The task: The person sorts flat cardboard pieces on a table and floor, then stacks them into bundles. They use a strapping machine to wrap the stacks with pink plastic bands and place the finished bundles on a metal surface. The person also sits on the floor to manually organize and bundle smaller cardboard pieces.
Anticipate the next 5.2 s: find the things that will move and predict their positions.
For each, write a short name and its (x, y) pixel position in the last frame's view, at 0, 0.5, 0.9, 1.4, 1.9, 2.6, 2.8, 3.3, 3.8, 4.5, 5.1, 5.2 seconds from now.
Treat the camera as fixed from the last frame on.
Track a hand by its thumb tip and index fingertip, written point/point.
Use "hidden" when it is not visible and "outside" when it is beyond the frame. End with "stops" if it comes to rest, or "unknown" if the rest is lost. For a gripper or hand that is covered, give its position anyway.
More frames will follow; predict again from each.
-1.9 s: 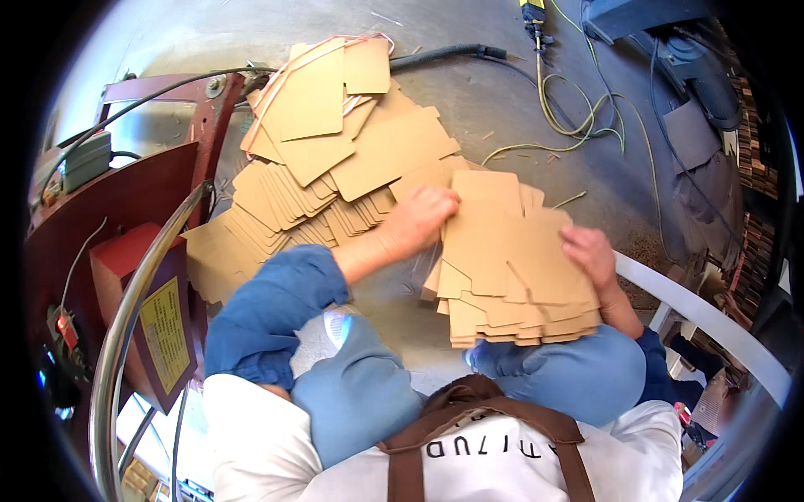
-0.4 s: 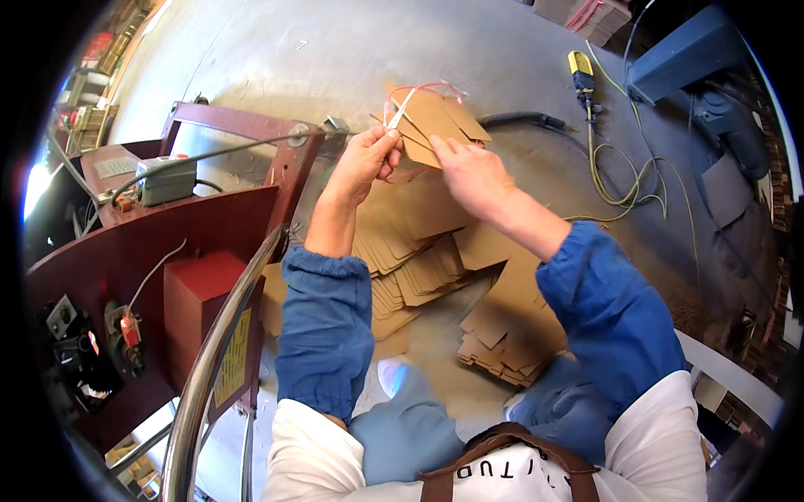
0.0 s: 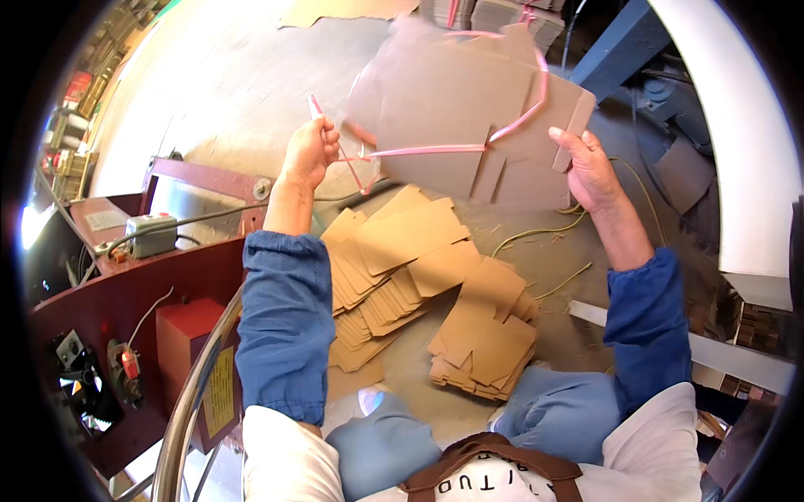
pink plastic strap: (433, 148) (460, 115) (481, 48) (533, 144) (469, 173) (470, 173) (459, 193) (459, 193) (459, 193) (517, 217) (498, 192) (498, 192)
small bunch of cardboard blanks: (465, 119) (513, 130) (533, 100) (514, 121) (461, 159) (433, 183) (382, 166) (368, 168) (419, 178) (334, 170) (334, 217) (330, 217)
single cardboard blank: hidden hidden hidden hidden hidden hidden (474, 192) (474, 192) (474, 192) (474, 192) (474, 192) (492, 192)
left hand: (322, 117)/(328, 124) (385, 91)/(392, 124) (368, 136)/(373, 152) (378, 230)/(366, 219) (399, 167)/(393, 163) (381, 178)/(382, 171) (337, 169)/(330, 159) (321, 175)/(324, 170) (395, 173)/(395, 171) (301, 197)/(309, 188) (292, 238)/(299, 226) (289, 241)/(295, 229)
right hand: (551, 128)/(537, 115) (567, 139)/(564, 130) (608, 124)/(597, 114) (594, 134)/(584, 126) (527, 159)/(510, 154) (516, 157)/(519, 146) (518, 201)/(495, 160) (399, 438)/(356, 423) (488, 176)/(482, 182) (534, 169)/(535, 173) (493, 218)/(490, 205) (500, 219)/(495, 202)

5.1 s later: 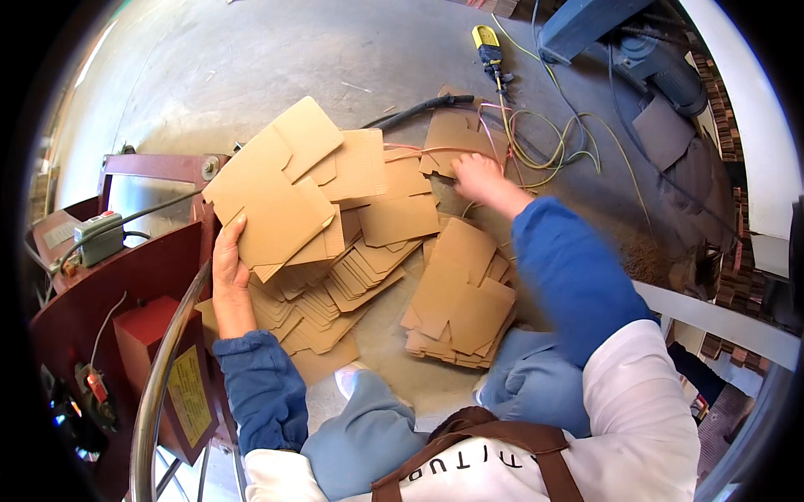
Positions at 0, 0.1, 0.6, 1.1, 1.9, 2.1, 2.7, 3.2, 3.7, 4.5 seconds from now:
pink plastic strap: (465, 148) (465, 148) (489, 93) (477, 60) (437, 125) (532, 71) (554, 108) stops
small bunch of cardboard blanks: (286, 188) (283, 188) (307, 174) (310, 170) (342, 215) (334, 209) (373, 211) (352, 161) (395, 172) (447, 215)
single cardboard blank: (462, 138) (463, 137) (495, 98) (443, 49) (292, 200) (285, 182) (295, 241) hidden hidden hidden
left hand: (243, 216)/(250, 202) (241, 221)/(247, 206) (266, 201)/(270, 185) (280, 195)/(278, 179) (307, 207)/(305, 189) (291, 206)/(290, 187) (317, 201)/(335, 194) (325, 185)/(339, 168) (307, 195)/(345, 180) (403, 233)/(388, 202)
right hand: (462, 176)/(457, 161) (469, 176)/(463, 159) (551, 85)/(535, 76) (528, 85)/(517, 72) (495, 134)/(493, 145) (599, 59)/(620, 63) (429, 135)/(447, 128) (406, 134)/(422, 109) (480, 118)/(484, 110) (513, 221)/(506, 194)

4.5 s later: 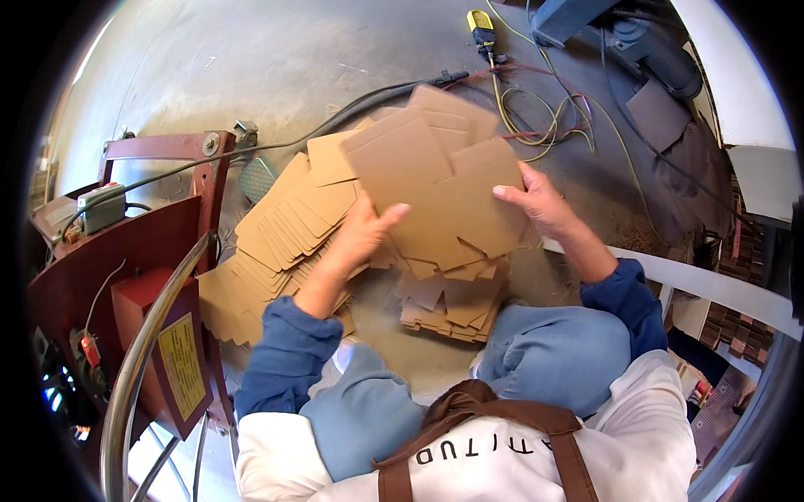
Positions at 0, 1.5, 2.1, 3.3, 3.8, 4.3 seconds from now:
small bunch of cardboard blanks: (440, 186) (444, 270) stops
large batch of cardboard blanks: (301, 220) (302, 244) (301, 243) (326, 167) (328, 178) (286, 100)
left hand: (396, 198)/(382, 171) (346, 274)/(331, 266) (255, 302)/(248, 304) (296, 174)/(300, 158) (312, 198)/(312, 186) (337, 173)/(285, 124)
right hand: (503, 186)/(496, 162) (416, 207)/(379, 174) (415, 196)/(384, 180) (375, 143)/(366, 132) (352, 166)/(360, 147) (389, 124)/(378, 87)

